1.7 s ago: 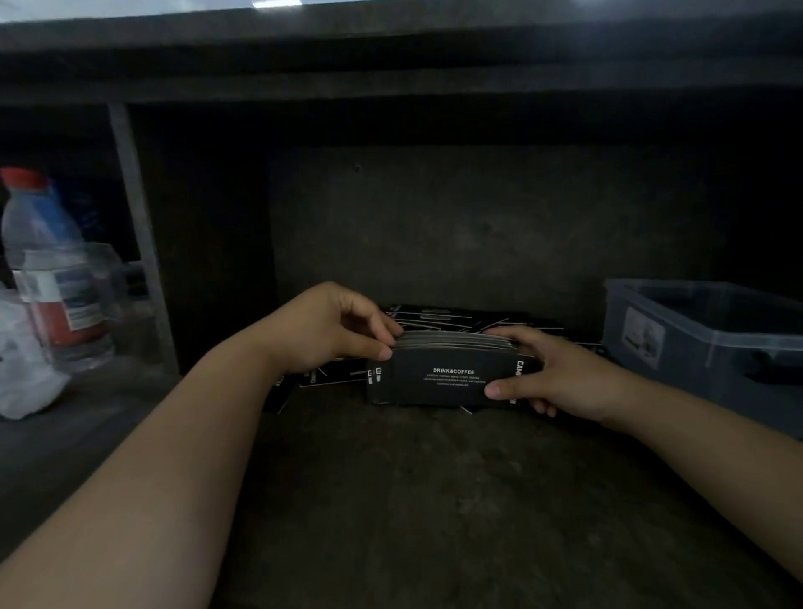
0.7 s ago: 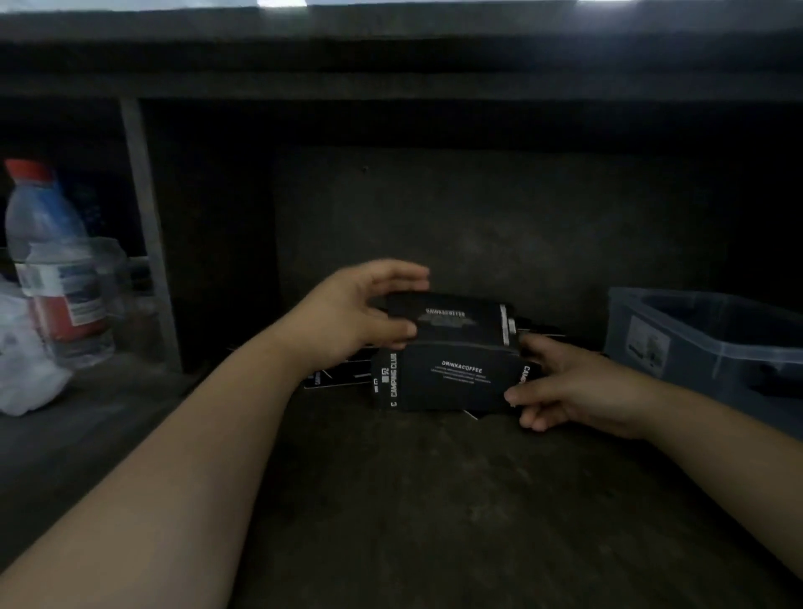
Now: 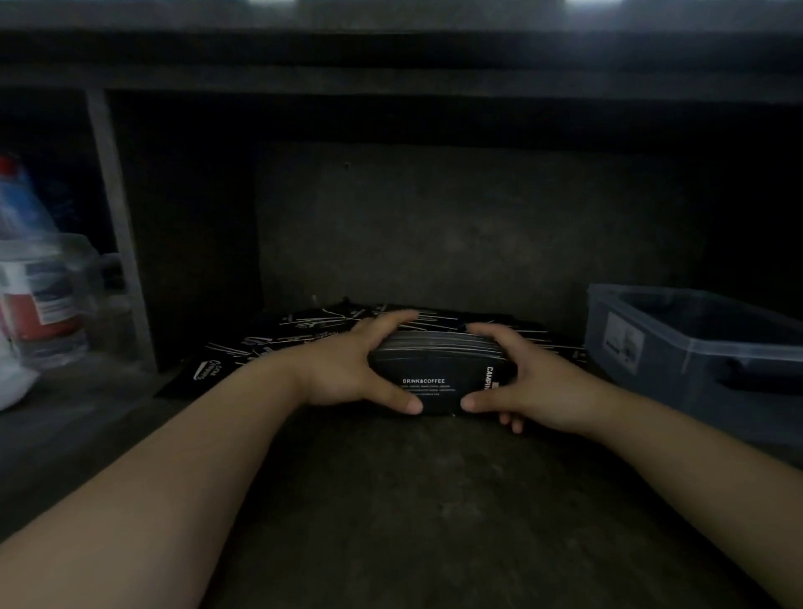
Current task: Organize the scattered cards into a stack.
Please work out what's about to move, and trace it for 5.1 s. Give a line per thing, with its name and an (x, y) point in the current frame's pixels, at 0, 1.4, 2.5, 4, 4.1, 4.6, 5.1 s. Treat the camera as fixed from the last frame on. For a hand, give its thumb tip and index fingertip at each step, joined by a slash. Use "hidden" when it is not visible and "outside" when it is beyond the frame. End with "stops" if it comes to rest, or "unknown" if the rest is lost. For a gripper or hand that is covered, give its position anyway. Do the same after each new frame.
few black printed cards: hidden hidden (333, 316) (314, 310) (314, 312) (304, 259) (337, 274)
left hand: (422, 413)/(428, 313) (323, 354)/(317, 323) (311, 324)/(318, 296) (303, 317)/(303, 294) (304, 314)/(306, 298) (292, 255)/(284, 240) (317, 302)/(323, 281)
right hand: (460, 408)/(460, 329) (448, 367)/(453, 327) (449, 371)/(453, 329) stops

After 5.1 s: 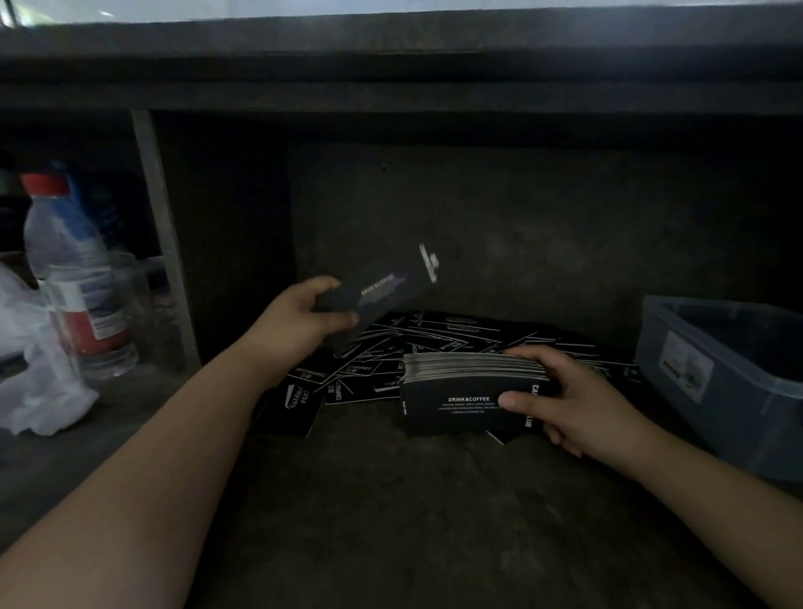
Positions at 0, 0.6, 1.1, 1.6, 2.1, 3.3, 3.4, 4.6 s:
stack of black cards: (476, 396) (476, 399) (473, 399) (469, 398) (464, 398) (453, 382) (452, 379) (458, 391)
few black printed cards: (376, 291) (465, 322) (466, 404) hidden hidden hidden hidden hidden
left hand: (356, 319)/(362, 298) (418, 349)/(427, 321) (438, 416)/(457, 318) (444, 404)/(444, 332) (445, 429)/(452, 347) (434, 396)/(431, 364) (433, 398)/(429, 363) (441, 398)/(437, 360)
right hand: (497, 400)/(500, 353) (514, 411)/(507, 355) (508, 426)/(507, 344) (496, 397)/(508, 330) (497, 408)/(490, 333) (542, 393)/(549, 356) (550, 387)/(551, 362) (594, 367)/(590, 370)

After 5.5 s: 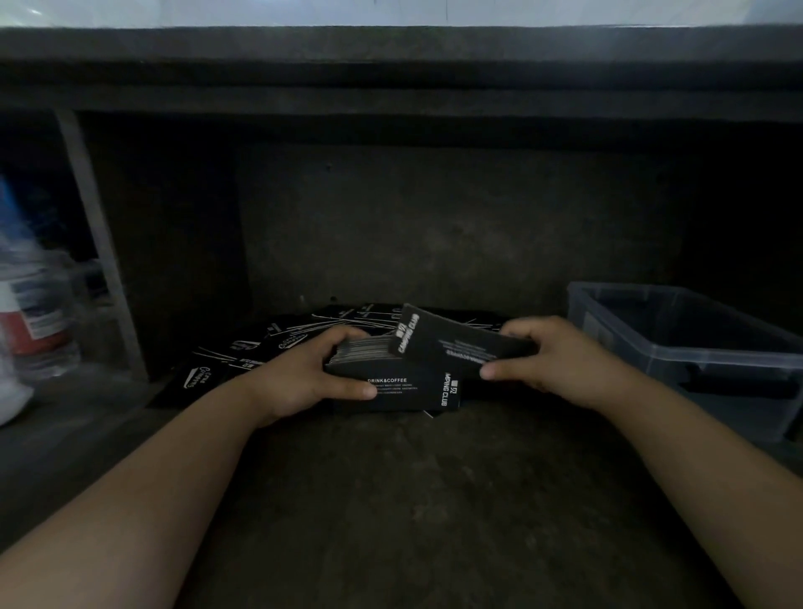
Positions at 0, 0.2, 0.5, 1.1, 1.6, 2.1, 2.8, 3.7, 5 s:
black printed card: (462, 348) (477, 307) (495, 362) (405, 386) hidden hidden hidden hidden hidden
black card with script logo: hidden hidden hidden hidden hidden hidden (521, 353) (421, 389) (437, 364)
right hand: (477, 373)/(480, 357) (507, 306)/(499, 288) (470, 352)/(468, 334) (489, 343)/(501, 340) (494, 354)/(510, 336) (502, 375)/(509, 340) (498, 318)/(499, 320) (474, 390)/(485, 369) (502, 360)/(506, 349)

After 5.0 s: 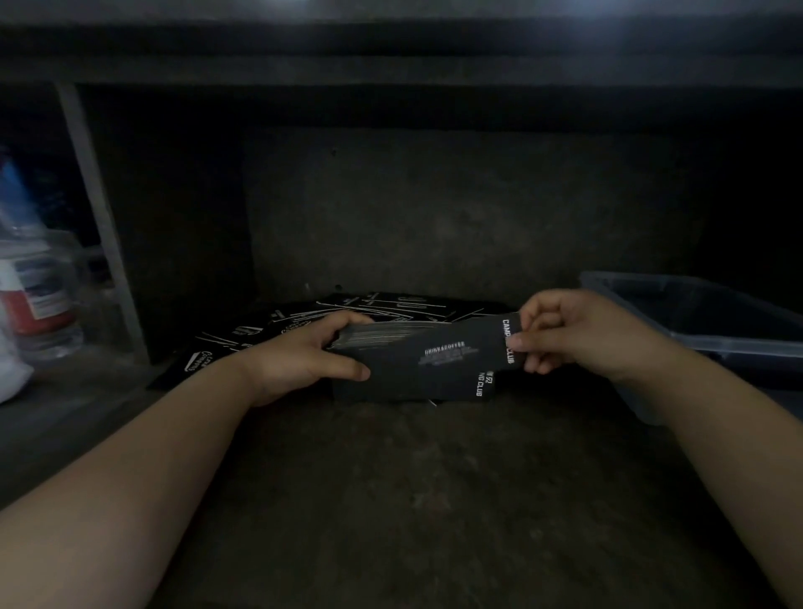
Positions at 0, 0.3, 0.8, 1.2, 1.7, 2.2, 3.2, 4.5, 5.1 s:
black card with script logo: (442, 352) (410, 376) hidden hidden hidden hidden hidden hidden hidden
pair of black printed cards: hidden hidden hidden hidden hidden hidden hidden (526, 310) (492, 291)
right hand: (510, 348)/(515, 337) (466, 380)/(479, 363) (487, 367)/(500, 328) (492, 357)/(497, 327) (482, 368)/(481, 334) (524, 341)/(514, 328) (526, 359)/(525, 337) (523, 292)/(526, 289) (515, 281)/(505, 255)

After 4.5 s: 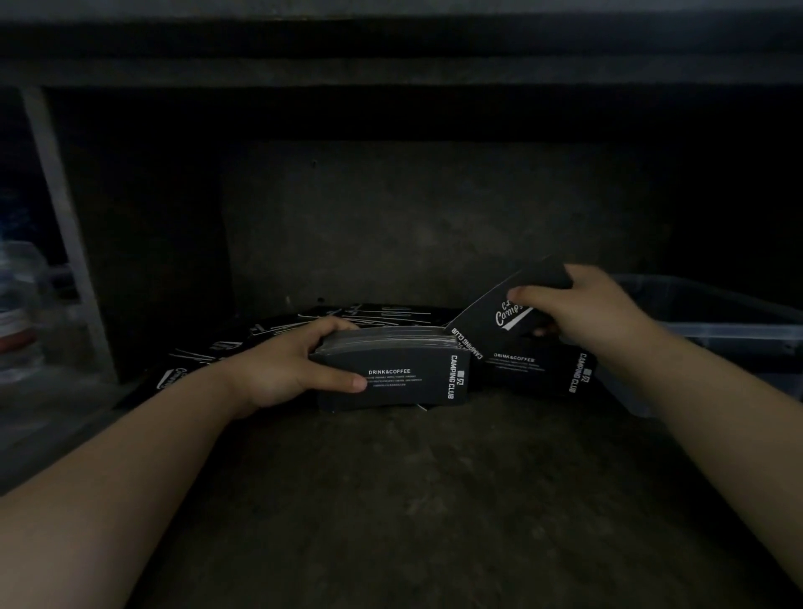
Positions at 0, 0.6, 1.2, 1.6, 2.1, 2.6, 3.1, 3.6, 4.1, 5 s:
stack of black cards: (391, 368) (389, 370) (376, 371) (365, 378) (373, 380) (381, 374) (385, 368) (379, 376) (391, 373) (395, 382)
pair of black printed cards: (511, 309) (476, 287) (457, 329) (430, 346) (439, 342) (452, 331) (500, 289) (416, 364) (395, 383) hidden
black printed card: (527, 364) (527, 364) (527, 364) (527, 364) (527, 364) (527, 364) (527, 364) (532, 373) (535, 379) (404, 349)
left hand: (365, 388)/(372, 337) (362, 387)/(370, 337) (361, 390)/(368, 338) (363, 374)/(367, 330) (366, 347)/(370, 342) (365, 359)/(371, 334) (360, 398)/(369, 336) (364, 396)/(372, 333) (370, 373)/(375, 333) (368, 382)/(372, 333)
right hand: (507, 291)/(509, 288) (498, 274)/(487, 252) (466, 322)/(462, 290) (430, 353)/(427, 344) (448, 347)/(442, 328) (456, 337)/(450, 317) (472, 298)/(468, 288) (446, 380)/(431, 329) (510, 397)/(533, 350) (451, 348)/(459, 318)

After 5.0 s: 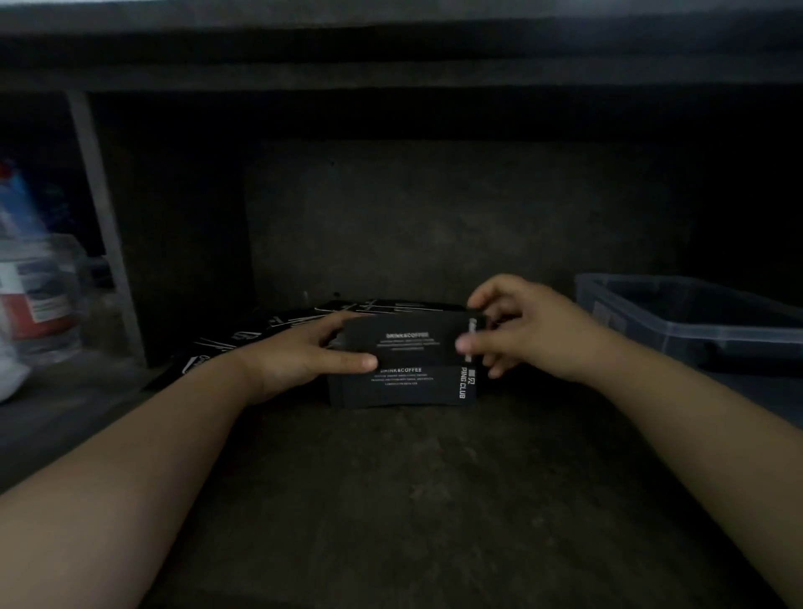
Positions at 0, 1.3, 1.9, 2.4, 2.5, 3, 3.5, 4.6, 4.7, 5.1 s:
stack of black cards: (403, 374) (399, 367) (397, 355) (394, 358) (394, 356) (394, 356) (386, 357) (402, 356) (402, 357) (387, 360)
black printed card: (409, 340) (402, 377) hidden hidden hidden hidden hidden hidden hidden hidden
pair of black printed cards: hidden hidden (501, 267) (476, 316) (476, 313) (522, 269) (477, 355) (525, 313) (518, 319) (450, 355)
right hand: (458, 343)/(467, 314) (516, 360)/(519, 345) (518, 260)/(520, 268) (487, 346)/(484, 339) (489, 333)/(493, 331) (541, 247)/(550, 232) (488, 384)/(477, 364) (513, 276)/(506, 247) (502, 285)/(506, 255) (478, 392)/(486, 366)

